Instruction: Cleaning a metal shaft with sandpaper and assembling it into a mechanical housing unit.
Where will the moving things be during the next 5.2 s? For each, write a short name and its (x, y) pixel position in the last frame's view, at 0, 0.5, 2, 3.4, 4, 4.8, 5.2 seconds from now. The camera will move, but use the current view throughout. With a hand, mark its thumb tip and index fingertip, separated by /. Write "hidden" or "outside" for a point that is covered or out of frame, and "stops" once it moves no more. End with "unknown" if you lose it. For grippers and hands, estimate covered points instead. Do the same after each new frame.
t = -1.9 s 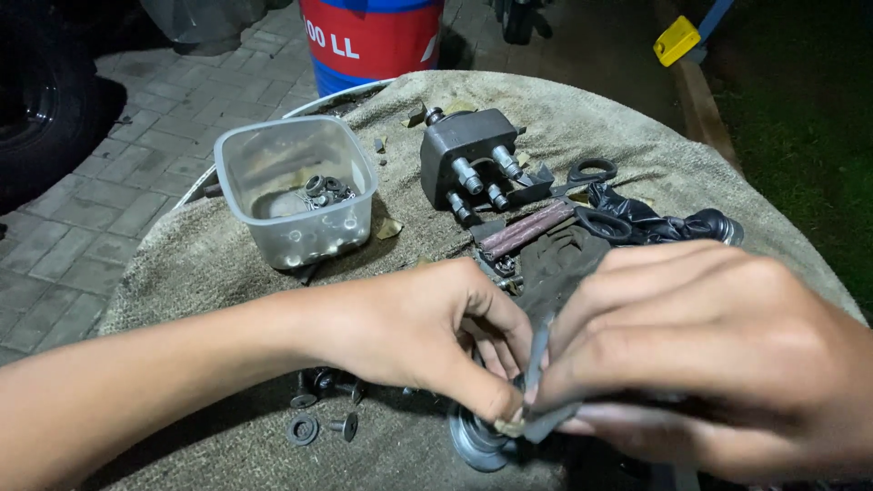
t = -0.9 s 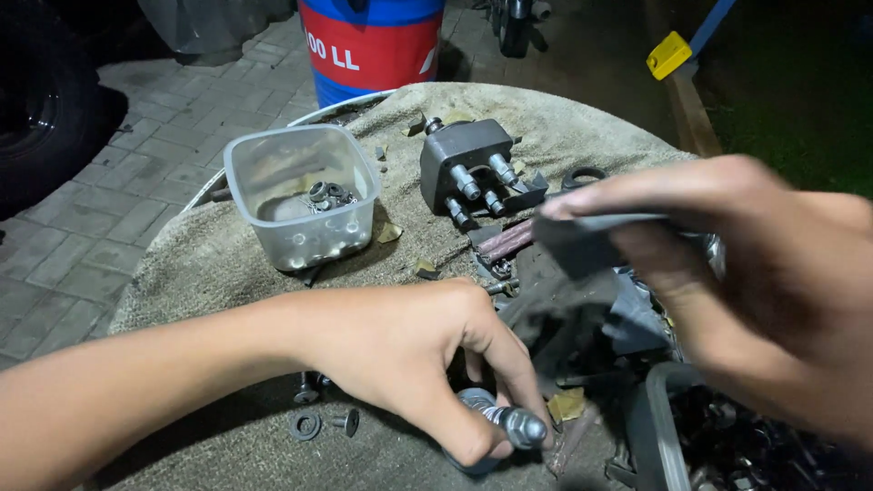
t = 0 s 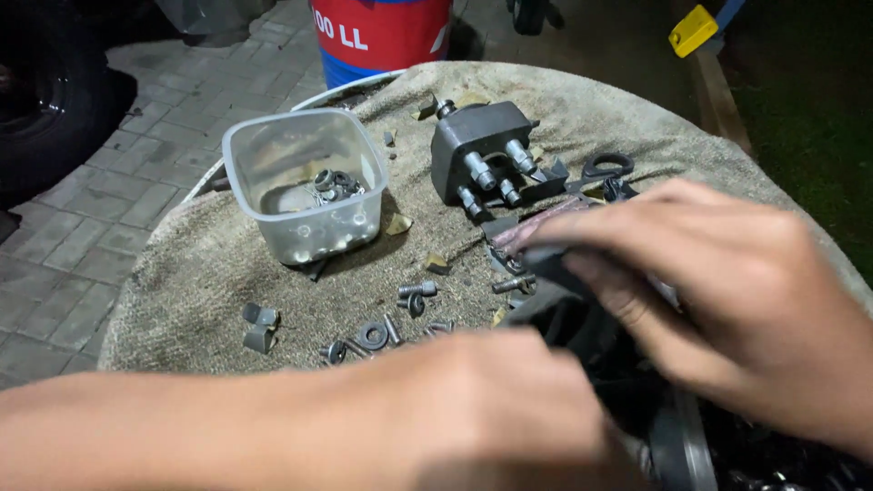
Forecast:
gray sandpaper piece: (552, 262) (565, 290) (551, 294) (652, 161) (593, 200) (595, 258) (580, 285)
metal shaft with stacked washers: (522, 400) (537, 351) (539, 336) (573, 352) stops
round-head Phillips screw: hidden hidden hidden (564, 343) (565, 216) (594, 260) (593, 273)
left hand: (566, 477)/(599, 472) (569, 314)/(582, 307) (524, 363)/(527, 316) (567, 331)/(565, 340) (550, 222)/(556, 194) (572, 277)/(581, 228) (567, 281)/(567, 211)
right hand: (580, 271)/(532, 238) (585, 306)/(577, 261) (578, 308)/(560, 282) (734, 108)/(770, 104) (595, 275)/(604, 215) (589, 290)/(600, 238) (600, 294)/(591, 231)

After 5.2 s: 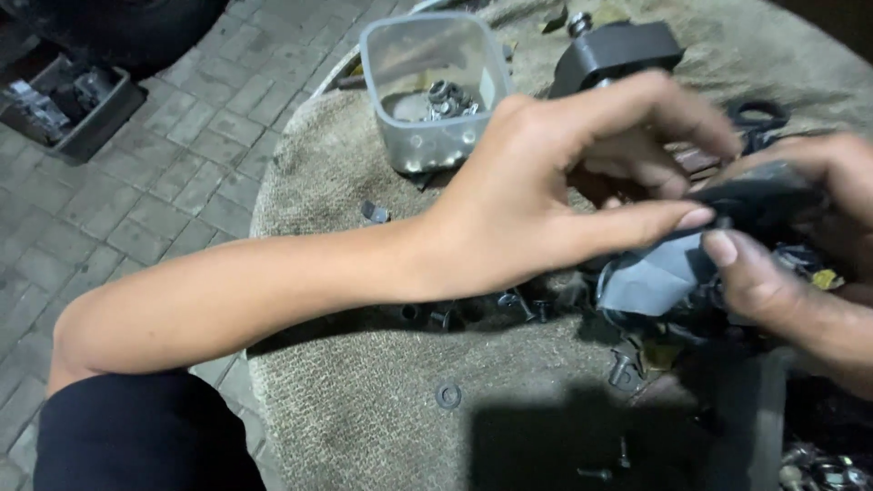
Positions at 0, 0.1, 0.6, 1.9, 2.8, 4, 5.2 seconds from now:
gray sandpaper piece: (703, 232) (697, 232) (714, 208) (723, 205) (735, 184) (740, 189) (656, 115)
round-head Phillips screw: (722, 222) (714, 219) (713, 210) (738, 204) (703, 204) (692, 205) (497, 375)
left hand: (705, 223)/(726, 152) (704, 213)/(725, 137) (705, 192)/(720, 131) (723, 214)/(730, 156) (716, 203)/(724, 144) (707, 212)/(751, 122) (639, 110)/(648, 97)
right hand: (715, 246)/(723, 181) (714, 247)/(726, 181) (727, 224)/(720, 178) (745, 213)/(744, 175) (706, 228)/(728, 180) (694, 220)/(734, 160) (521, 415)/(534, 402)

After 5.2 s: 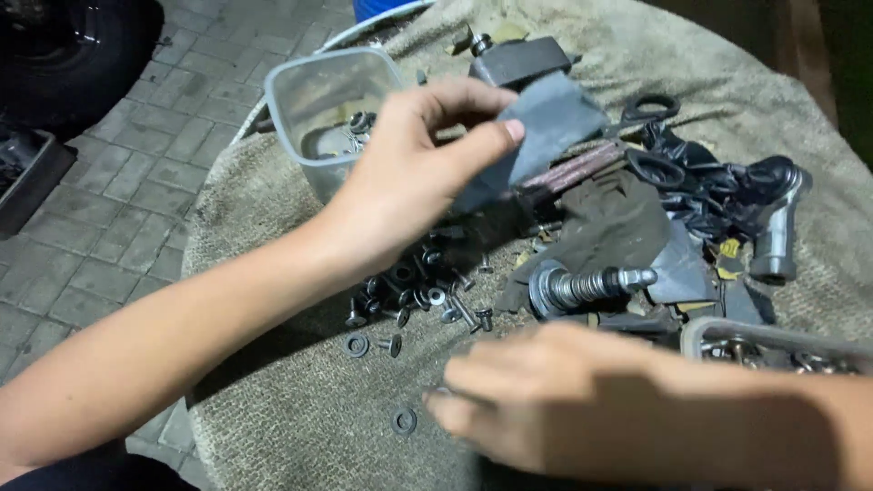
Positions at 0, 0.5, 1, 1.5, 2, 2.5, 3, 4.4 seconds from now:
gray sandpaper piece: (539, 134) (555, 120) (560, 125) (563, 164) (591, 154) (573, 172) (565, 136) (565, 145)
left hand: (521, 132)/(531, 118) (524, 144)/(570, 67) (527, 185)/(578, 77) (528, 210)/(578, 111) (540, 215)/(574, 103) (563, 214)/(600, 110) (537, 195)/(570, 71) (510, 176)/(575, 51)
right hand: (468, 430)/(480, 414) (567, 143)/(577, 114) (567, 155)/(564, 129) (572, 218)/(566, 200) (558, 217)/(547, 193) (575, 202)/(609, 193) (587, 168)/(596, 129) (579, 179)/(593, 214)

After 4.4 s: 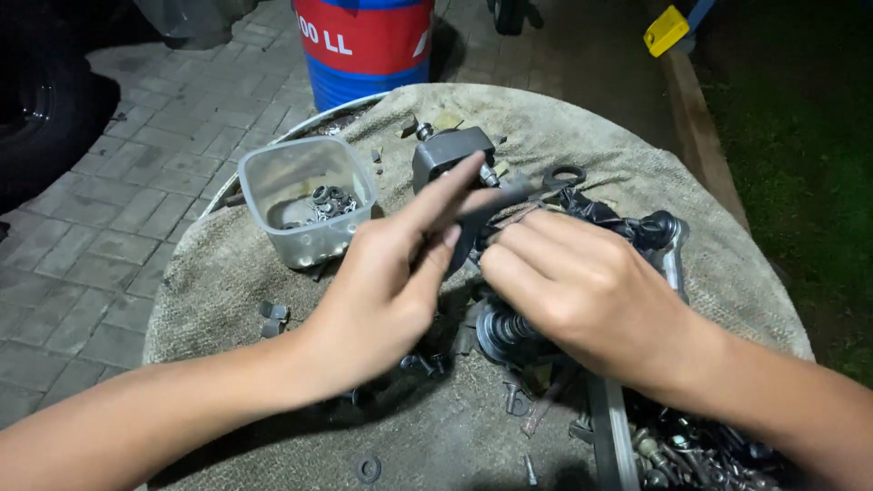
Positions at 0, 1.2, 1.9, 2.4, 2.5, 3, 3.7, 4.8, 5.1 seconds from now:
gray sandpaper piece: (484, 215) (483, 238) (484, 259) (488, 249) (484, 250) (460, 176) (435, 214) (446, 235) (439, 221)
round-head Phillips screw: hidden hidden (476, 257) (474, 268) (490, 228) (505, 224) (510, 249) (530, 262) (521, 272)
left hand: (447, 240)/(482, 152) (468, 254)/(500, 204) (473, 276)/(505, 226) (469, 276)/(504, 209) (467, 274)/(499, 203) (435, 202)/(450, 143) (493, 266)/(459, 215) (497, 301)/(452, 240) (481, 269)/(462, 225)
right hand: (498, 240)/(512, 265) (478, 258)/(512, 275) (485, 261)/(502, 251) (480, 273)/(498, 273) (486, 255)/(509, 260) (519, 214)/(560, 206) (522, 236)/(551, 219) (535, 243)/(559, 225) (525, 255)/(551, 235)

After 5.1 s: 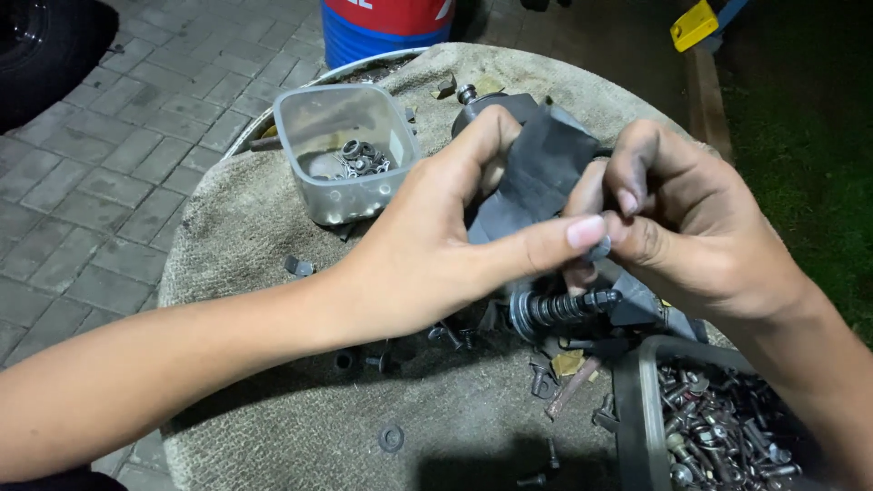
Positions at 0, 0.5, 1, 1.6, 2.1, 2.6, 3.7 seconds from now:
gray sandpaper piece: (535, 177) (553, 159) (567, 165) (558, 163) (556, 159) (553, 167) (547, 187)
round-head Phillips screw: (597, 247) (604, 240) (591, 158) (579, 159) (565, 175) (594, 141) (535, 222)
left hand: (588, 234)/(553, 186) (547, 173)/(540, 177) (553, 179)/(587, 190) (546, 171)/(566, 177) (556, 200)/(573, 169) (550, 182)/(575, 154) (537, 209)/(577, 179)
right hand: (610, 228)/(634, 210) (623, 216)/(638, 197) (602, 173)/(629, 137) (580, 173)/(594, 156) (565, 180)/(593, 164) (606, 147)/(620, 137) (570, 230)/(561, 209)

